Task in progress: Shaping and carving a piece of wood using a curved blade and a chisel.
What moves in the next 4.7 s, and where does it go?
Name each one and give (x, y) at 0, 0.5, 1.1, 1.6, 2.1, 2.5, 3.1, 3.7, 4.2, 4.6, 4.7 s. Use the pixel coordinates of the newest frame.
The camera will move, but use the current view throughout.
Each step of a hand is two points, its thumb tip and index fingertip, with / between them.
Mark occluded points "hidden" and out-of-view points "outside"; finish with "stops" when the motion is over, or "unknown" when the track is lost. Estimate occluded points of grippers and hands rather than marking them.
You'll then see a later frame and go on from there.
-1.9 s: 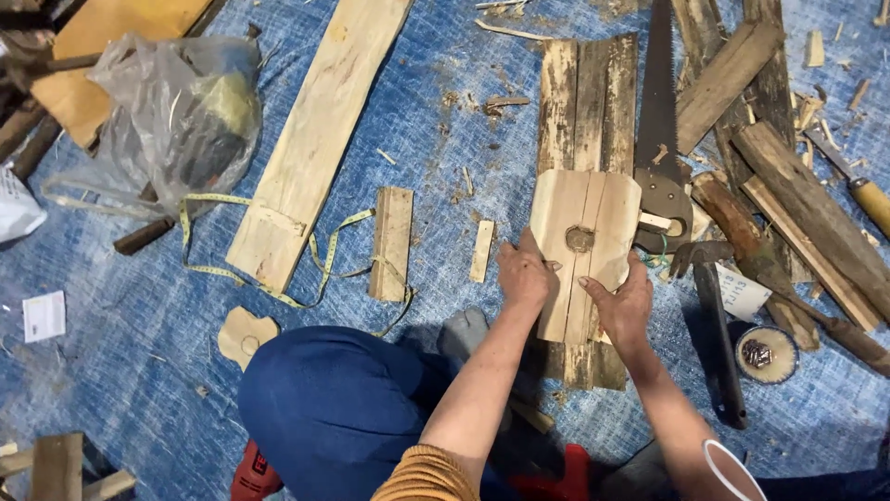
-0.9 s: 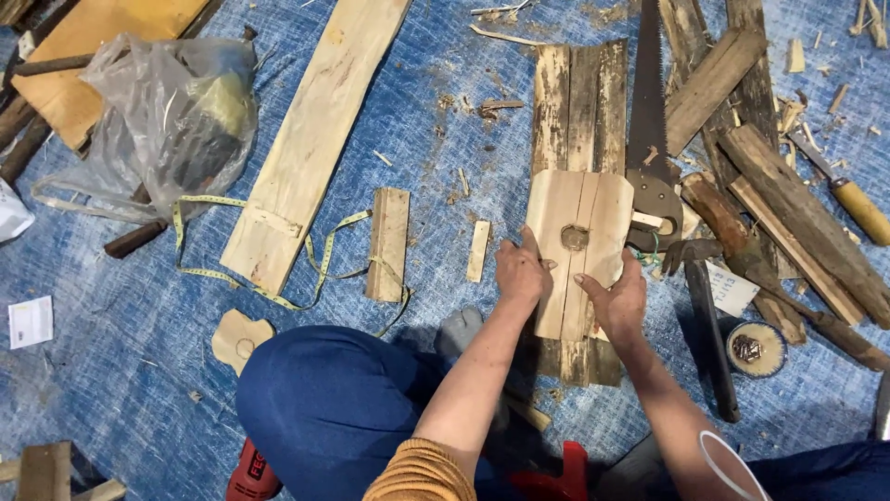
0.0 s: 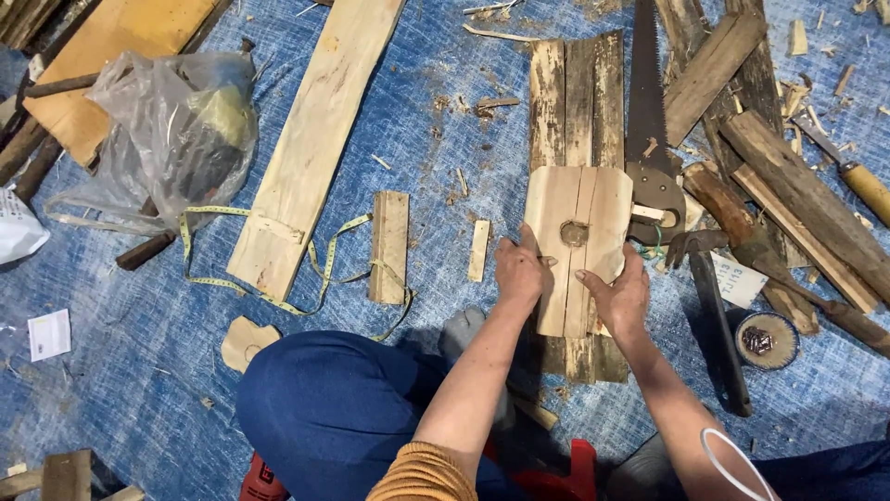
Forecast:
light wooden half-panel with curved edge: (605, 248) (604, 248) (603, 251) (605, 250) (621, 248) (618, 247) (632, 265) (621, 218) (540, 167) (536, 172) (535, 172)
light wooden half-panel with round notch and slit: (555, 250) (554, 252) (554, 257) (553, 257) (551, 258) (554, 279) (560, 306) (560, 306) (560, 306) (562, 285) (566, 285)
left hand: (557, 258)/(523, 225) (557, 260)/(522, 226) (560, 261)/(523, 229) (553, 263)/(522, 231) (552, 264)/(521, 234) (547, 235)/(553, 188) (573, 243)/(588, 237) (541, 227)/(543, 211) (495, 200)/(487, 189) (499, 207)/(490, 199) (497, 205)/(489, 196)
right hand: (576, 271)/(626, 244) (575, 272)/(624, 245) (573, 273)/(621, 246) (610, 264)/(623, 265) (635, 257)/(642, 264) (649, 253)/(655, 260) (666, 263)/(672, 275) (601, 294)/(597, 316) (555, 324)/(554, 331) (559, 318)/(560, 327) (561, 316)/(563, 325)

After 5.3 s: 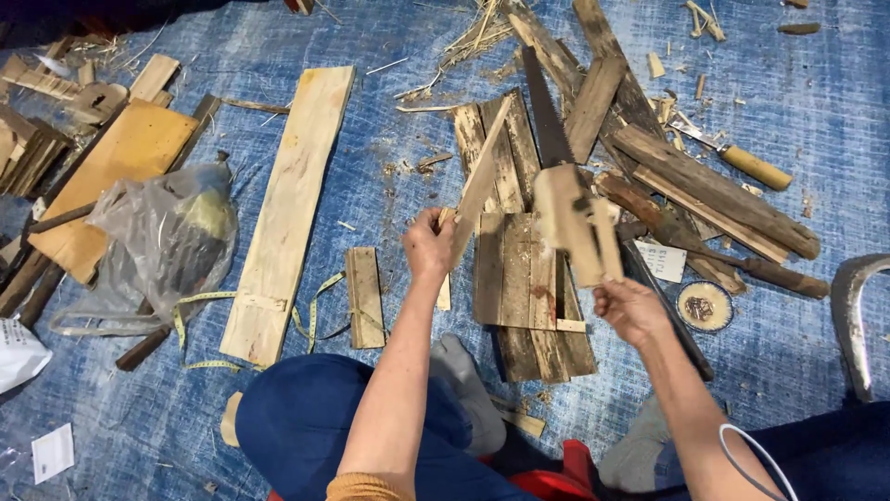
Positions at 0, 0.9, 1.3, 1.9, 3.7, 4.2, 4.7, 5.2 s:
light wooden half-panel with curved edge: (478, 181) (568, 238) (563, 245) (516, 251) (577, 217) (557, 219) (583, 217) (582, 215)
light wooden half-panel with round notch and slit: (574, 225) (708, 160) (707, 151) (762, 136) stops
curved blade with long wooden handle: (855, 362) (855, 362) (855, 362) (855, 362) hidden (609, 302) (582, 310) (573, 308)
left hand: (452, 221)/(444, 216) (517, 269)/(515, 263) (517, 276)/(517, 256) (475, 284)/(465, 276) (518, 252)/(521, 253) (539, 241)/(525, 239) (536, 241)/(523, 255) (531, 238)/(524, 252)
right hand: (607, 277)/(608, 278) (703, 244)/(693, 257) (697, 245)/(684, 259) outside (843, 337)/(817, 311) (614, 325)/(606, 312) (584, 319)/(583, 318) (577, 320)/(581, 320)

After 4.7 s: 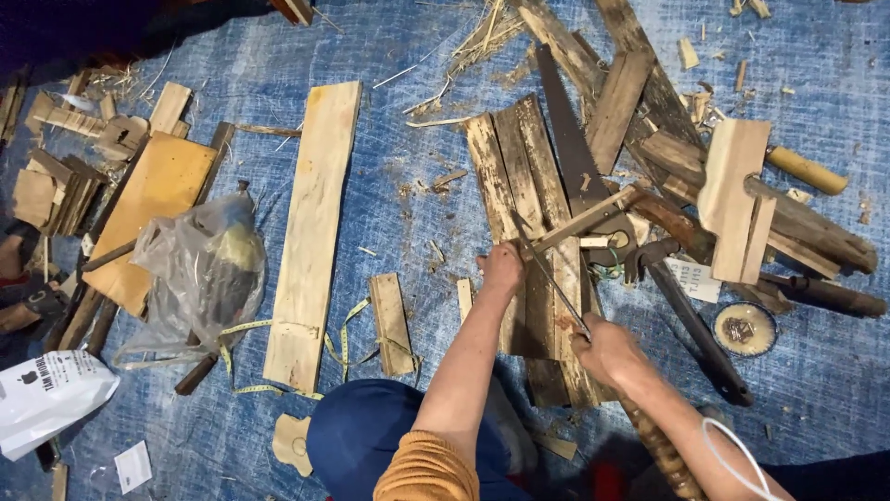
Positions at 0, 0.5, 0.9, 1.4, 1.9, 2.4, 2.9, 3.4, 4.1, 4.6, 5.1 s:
curved blade with long wooden handle: (580, 326) (572, 321) (571, 320) (568, 318) (559, 309) (550, 295) (547, 286) (543, 282) (541, 284) (557, 306) (556, 303)
left hand: (528, 254)/(516, 269) (523, 249)/(518, 264) (530, 254)/(513, 267) (507, 254)/(517, 269) (512, 263)/(514, 273) (509, 267)/(513, 276) (507, 266)/(512, 273) (522, 256)/(515, 270) (509, 264)/(512, 270) (510, 263)/(513, 267) (532, 251)/(519, 268)
right hand: (576, 346)/(577, 342) (568, 347)/(575, 342) (564, 340)/(570, 330) (563, 338)/(567, 333) (556, 330)/(558, 324) (548, 315)/(554, 303) (544, 309)/(546, 304) (541, 301)/(545, 294) (536, 304)/(543, 301) (548, 326)/(554, 329) (554, 322)/(556, 323)

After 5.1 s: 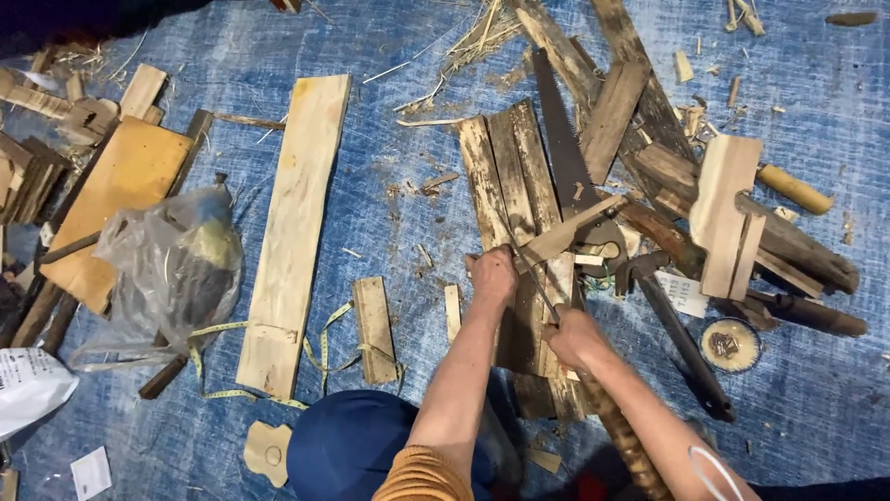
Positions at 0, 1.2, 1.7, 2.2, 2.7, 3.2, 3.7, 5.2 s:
curved blade with long wooden handle: (552, 313) (546, 301) (541, 294) (565, 321) (564, 324) (563, 326) (561, 329) (553, 316)
left hand: (528, 258)/(514, 274) (504, 269)/(509, 273) (506, 270)/(511, 269) (509, 272)/(510, 270) stops
right hand: (549, 331)/(550, 332) (540, 323)/(544, 322) (538, 306)/(537, 312) (557, 332)/(556, 336) (557, 337)/(557, 345) (558, 338)/(558, 346) (550, 341)/(554, 349) (545, 332)/(545, 334)

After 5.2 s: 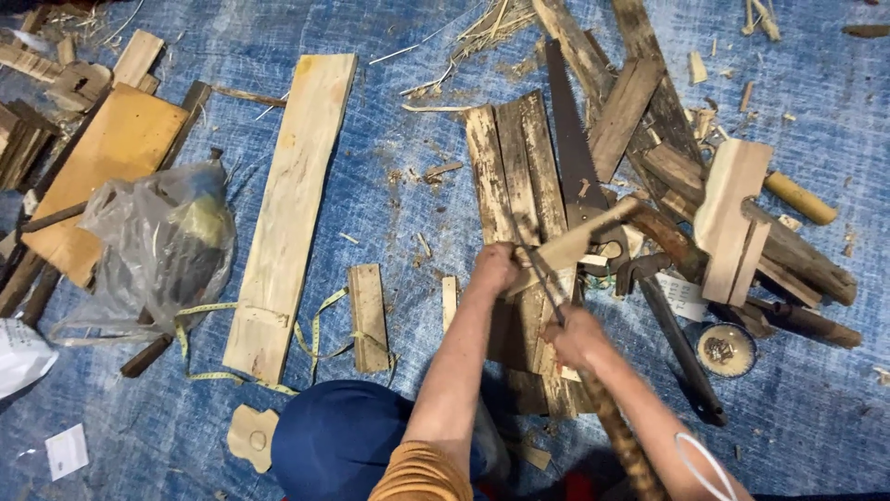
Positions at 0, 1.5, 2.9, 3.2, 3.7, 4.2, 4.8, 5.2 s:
light wooden half-panel with curved edge: (569, 246) (586, 240) (583, 243) (586, 245) (586, 248) (585, 244) (582, 257) (581, 255)
curved blade with long wooden handle: (558, 313) (561, 296) (560, 300) (570, 318) (562, 287) (577, 327) stops
right hand: (549, 328)/(549, 330) (553, 305)/(554, 311) (549, 313)/(547, 320) (566, 332)/(560, 338) (554, 302)/(555, 308) (568, 340)/(569, 345) stops

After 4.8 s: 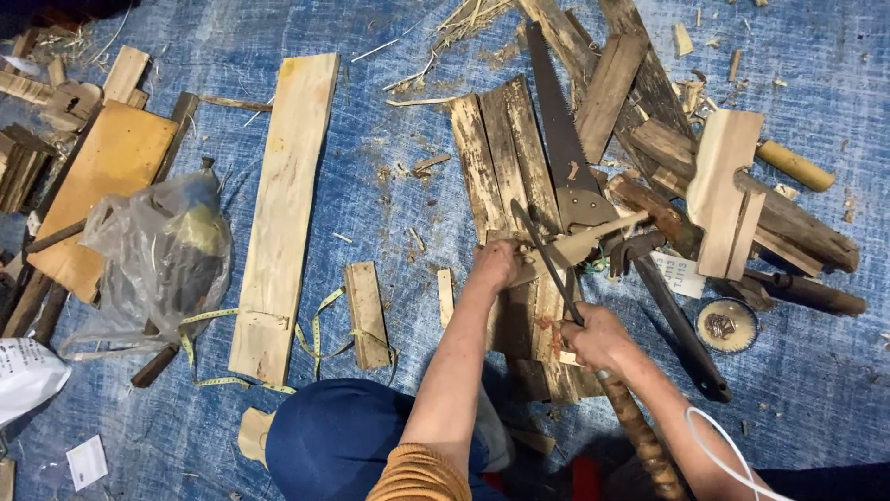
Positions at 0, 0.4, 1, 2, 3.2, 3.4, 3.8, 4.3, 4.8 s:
light wooden half-panel with curved edge: (577, 245) (575, 243) (586, 230) (590, 232) (587, 231) stops
curved blade with long wooden handle: (576, 315) (572, 318) (579, 306) (565, 286) (551, 262) (562, 291) (552, 269) (587, 295) (573, 301)
right hand: (568, 328)/(567, 334) (566, 332)/(565, 337) (570, 320)/(571, 325) (558, 301)/(557, 308) (545, 276)/(546, 282) (552, 307)/(553, 311) (550, 290)/(549, 296) (579, 308)/(578, 317) (568, 316)/(570, 323)

